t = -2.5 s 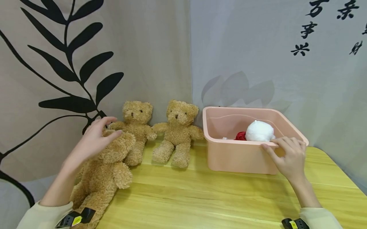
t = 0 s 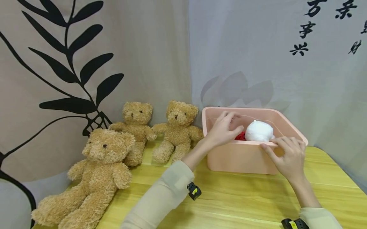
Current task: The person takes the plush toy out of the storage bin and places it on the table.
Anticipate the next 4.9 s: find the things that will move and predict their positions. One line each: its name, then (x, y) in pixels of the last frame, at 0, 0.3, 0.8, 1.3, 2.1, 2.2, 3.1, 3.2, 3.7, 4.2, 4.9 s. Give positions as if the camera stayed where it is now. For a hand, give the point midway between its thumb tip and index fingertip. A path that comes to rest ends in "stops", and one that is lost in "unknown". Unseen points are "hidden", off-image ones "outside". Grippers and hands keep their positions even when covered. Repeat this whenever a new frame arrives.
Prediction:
white plush dog in red shirt: (257, 133) (257, 133) (259, 132) (255, 132) (249, 131) (248, 131) (256, 120) (256, 119) (234, 109) (221, 113) (186, 123)
left hand: (238, 122) (247, 121) (258, 127) (254, 126) (245, 122) (245, 122) (244, 112) (243, 111) (215, 105) (200, 107) (168, 113)

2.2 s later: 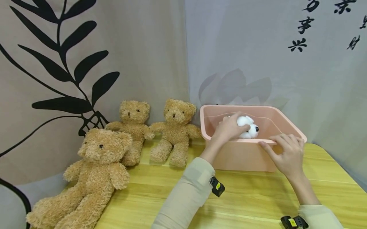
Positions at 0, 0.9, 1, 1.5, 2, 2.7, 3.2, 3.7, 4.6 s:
white plush dog in red shirt: (247, 129) (255, 118) (255, 117) (232, 107) (220, 111) (184, 122) (172, 141) (162, 165) (156, 175)
left hand: (244, 120) (243, 110) (241, 109) (214, 103) (198, 106) (165, 112) (156, 129) (154, 151) (153, 160)

